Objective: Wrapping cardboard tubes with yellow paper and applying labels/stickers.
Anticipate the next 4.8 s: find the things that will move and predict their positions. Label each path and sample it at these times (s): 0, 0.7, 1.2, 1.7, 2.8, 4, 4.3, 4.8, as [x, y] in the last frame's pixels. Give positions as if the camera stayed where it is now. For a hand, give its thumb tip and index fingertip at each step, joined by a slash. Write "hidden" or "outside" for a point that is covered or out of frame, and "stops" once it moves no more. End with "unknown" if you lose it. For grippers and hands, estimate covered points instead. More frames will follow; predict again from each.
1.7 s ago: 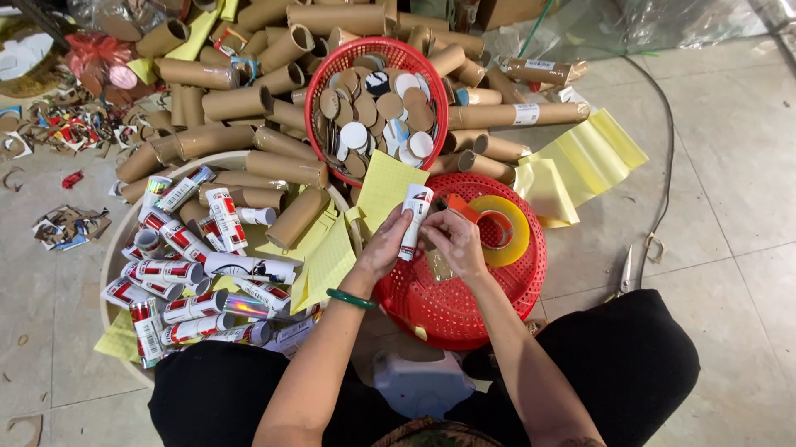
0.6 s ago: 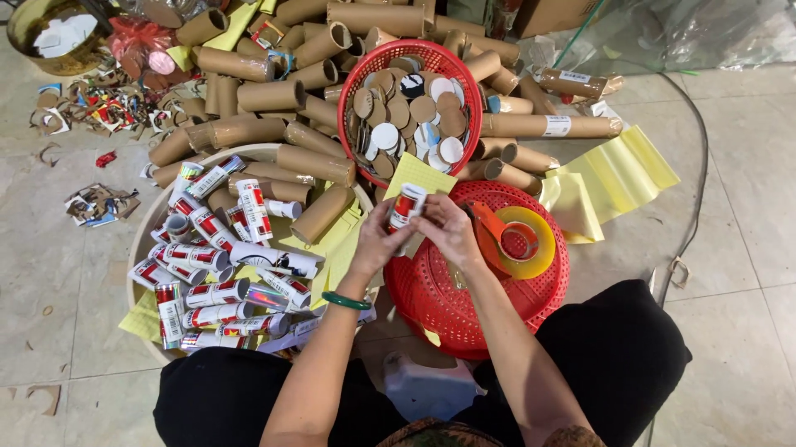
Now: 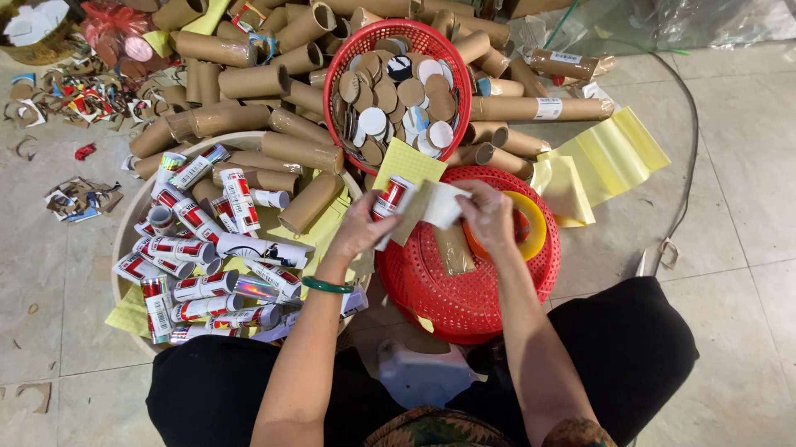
red and white flag sticker roll: [391, 201] [300, 184] [378, 193] [434, 214] [382, 234] [322, 193] [352, 207] [371, 209]
white barcode label: [440, 205] [530, 162] [530, 162] [530, 162] [502, 169] [454, 209] [447, 211] [439, 201]
yellow grid paper sheet: [348, 255] [333, 244] [428, 190] [457, 189] [440, 204] [329, 164] stops
left hand: [408, 221]/[387, 191] [305, 180]/[306, 175] [376, 187]/[388, 179] [445, 221]/[430, 207] [398, 250]/[369, 229] [350, 188]/[290, 183] [359, 209]/[337, 202] [412, 200]/[390, 178]
right hand: [453, 199]/[449, 188] [373, 252]/[362, 251] [466, 212]/[456, 199] [490, 225]/[483, 220] [475, 196]/[478, 181] [451, 217]/[451, 208] [447, 222]/[445, 216] [445, 215]/[438, 211]

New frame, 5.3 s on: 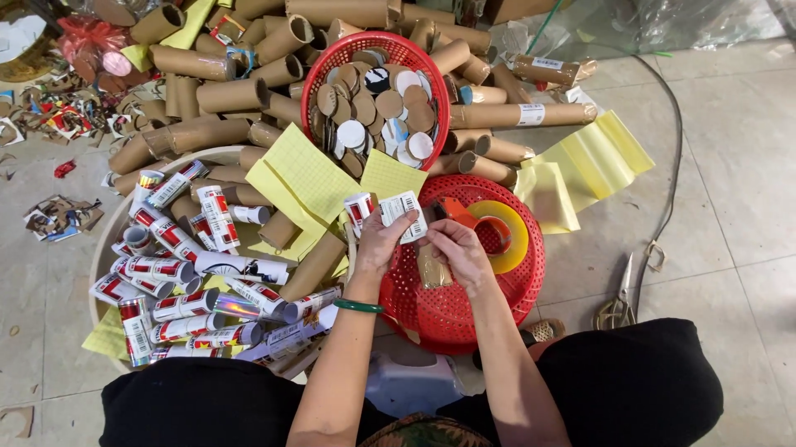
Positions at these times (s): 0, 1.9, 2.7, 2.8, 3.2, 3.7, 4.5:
white barcode label: [403, 216] [416, 220] [432, 205] stops

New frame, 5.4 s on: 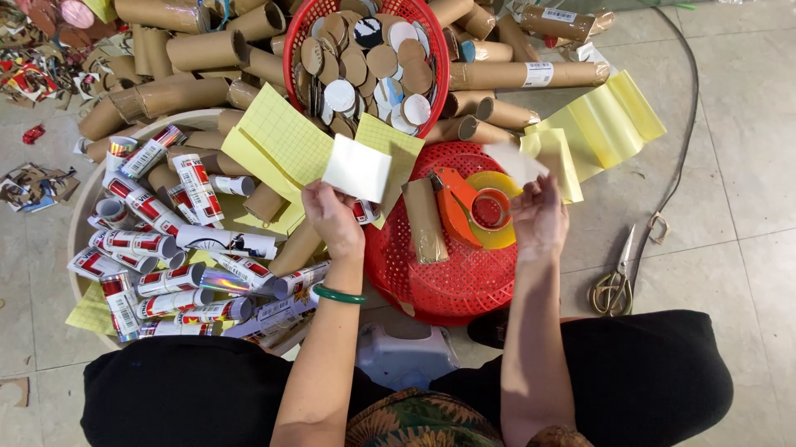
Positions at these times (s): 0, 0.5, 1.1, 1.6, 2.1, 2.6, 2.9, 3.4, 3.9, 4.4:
red and white flag sticker roll: [363, 210] [363, 210] [363, 210] [363, 210] [363, 210] [363, 210] [363, 210] [364, 193] [377, 186] [407, 197]
white barcode label: [357, 168] [474, 192] [467, 197] [446, 200] [447, 200] [438, 214] [429, 215] [419, 233] [425, 231] hidden
taped brown cardboard tube: [424, 221] [427, 219] [424, 201] [424, 202] [427, 198] [440, 208] [433, 211] [425, 225] [430, 223] [444, 254]
white label backing paper: [515, 163] [480, 235] [563, 229] stops
left hand: [331, 184]/[334, 184] [431, 221]/[424, 204] [434, 218]/[421, 197] [410, 199]/[416, 183] [420, 205]/[415, 182] [416, 199]/[444, 197] [427, 206]/[438, 202] [371, 206]/[342, 183] [382, 202]/[360, 191] [413, 220]/[404, 189]
right hand: [535, 180]/[526, 177] [485, 189]/[495, 171] [483, 195]/[488, 179] [464, 197]/[471, 180] [451, 203]/[468, 177] [469, 196]/[463, 173] [438, 202]/[446, 183] [418, 226]/[440, 193] [431, 225]/[433, 207] [415, 214]/[431, 181]

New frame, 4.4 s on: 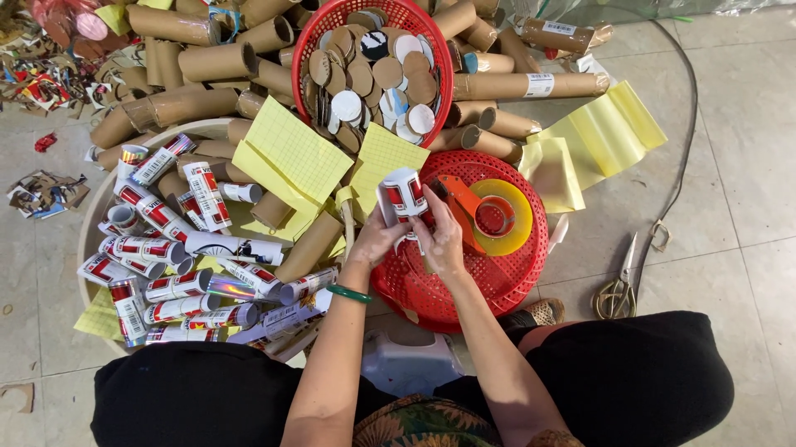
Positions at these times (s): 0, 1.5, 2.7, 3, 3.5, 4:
red and white flag sticker roll: [404, 201] [399, 209] [415, 241] [408, 225] [446, 200] [461, 207]
yellow grid paper sheet: [298, 150] [298, 150] [446, 170] [435, 183] [462, 202] [468, 201]
left hand: [411, 223]/[401, 193] [413, 202]/[415, 190] [419, 231]/[427, 223] [417, 212]/[421, 210] [459, 214]/[430, 186] [455, 223]/[454, 194]
right hand: [412, 218]/[428, 185] [409, 228]/[420, 197] [445, 205]/[450, 187] [461, 214]/[457, 192] [495, 225]/[491, 207] [496, 243]/[484, 230]

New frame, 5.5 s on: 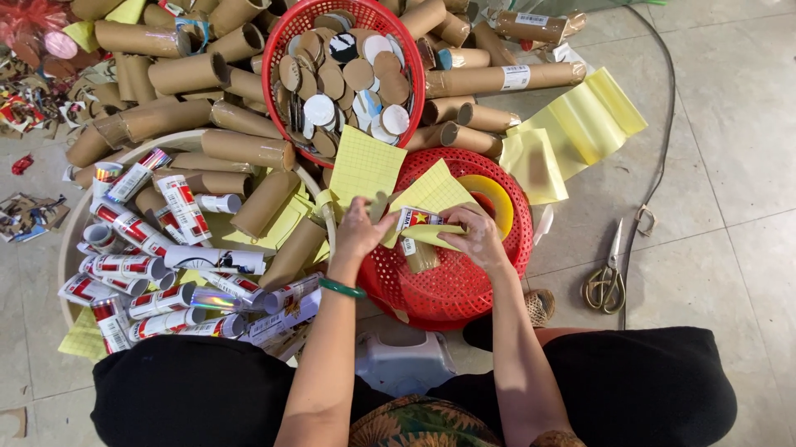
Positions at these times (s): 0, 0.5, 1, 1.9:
yellow grid paper sheet: [430, 202] [424, 203] [423, 220] [408, 199]
left hand: [400, 206]/[379, 201] [371, 208]/[373, 210] [412, 222]/[400, 203] [413, 207]/[402, 194]
right hand: [440, 238]/[448, 225] [445, 240]/[444, 222] [432, 229]/[442, 219] [423, 216]/[438, 198]

